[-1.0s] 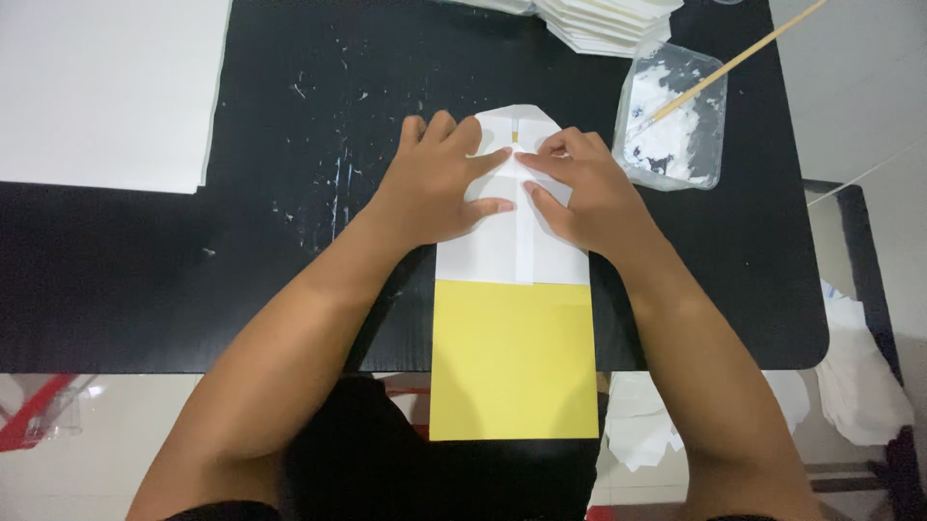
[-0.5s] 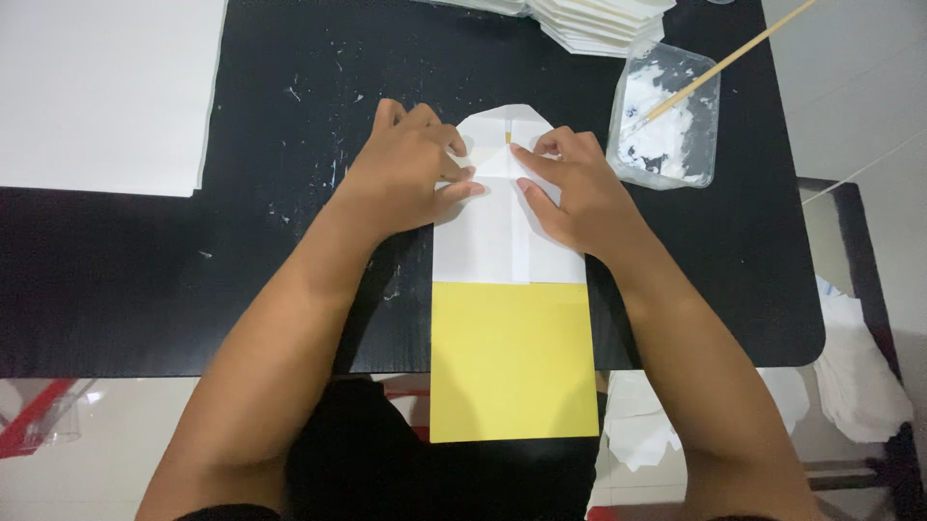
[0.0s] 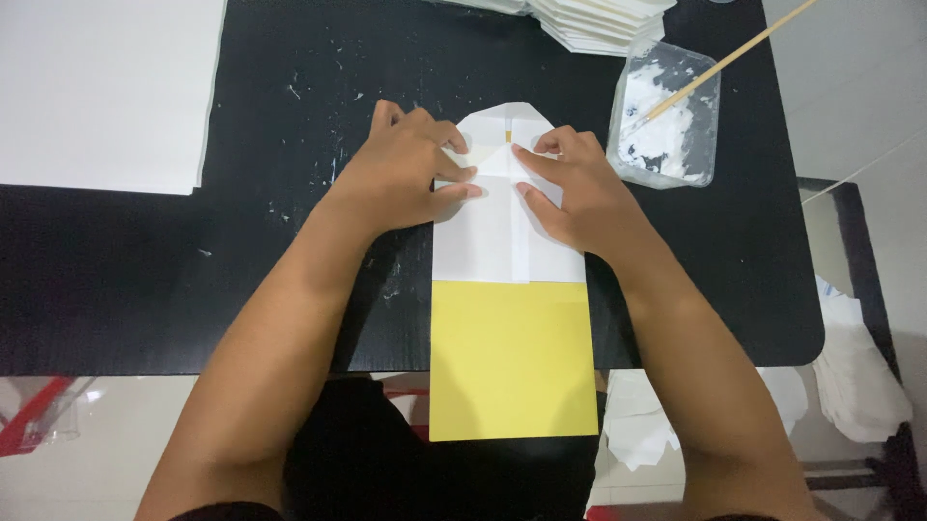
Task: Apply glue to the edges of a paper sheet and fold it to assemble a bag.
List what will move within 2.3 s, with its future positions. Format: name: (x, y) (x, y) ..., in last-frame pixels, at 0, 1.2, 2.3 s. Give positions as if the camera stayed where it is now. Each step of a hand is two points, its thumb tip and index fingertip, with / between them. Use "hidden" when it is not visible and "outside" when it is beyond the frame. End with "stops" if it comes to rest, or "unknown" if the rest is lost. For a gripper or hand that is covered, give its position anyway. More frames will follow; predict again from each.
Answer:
wooden-handled glue brush: (720, 65) (712, 74) (765, 74)
left hand: (477, 190)/(468, 182) (488, 203)/(495, 158) (485, 199)/(493, 158)
right hand: (525, 185)/(510, 155) (732, 78)/(723, 58) (793, 61)/(823, 48)

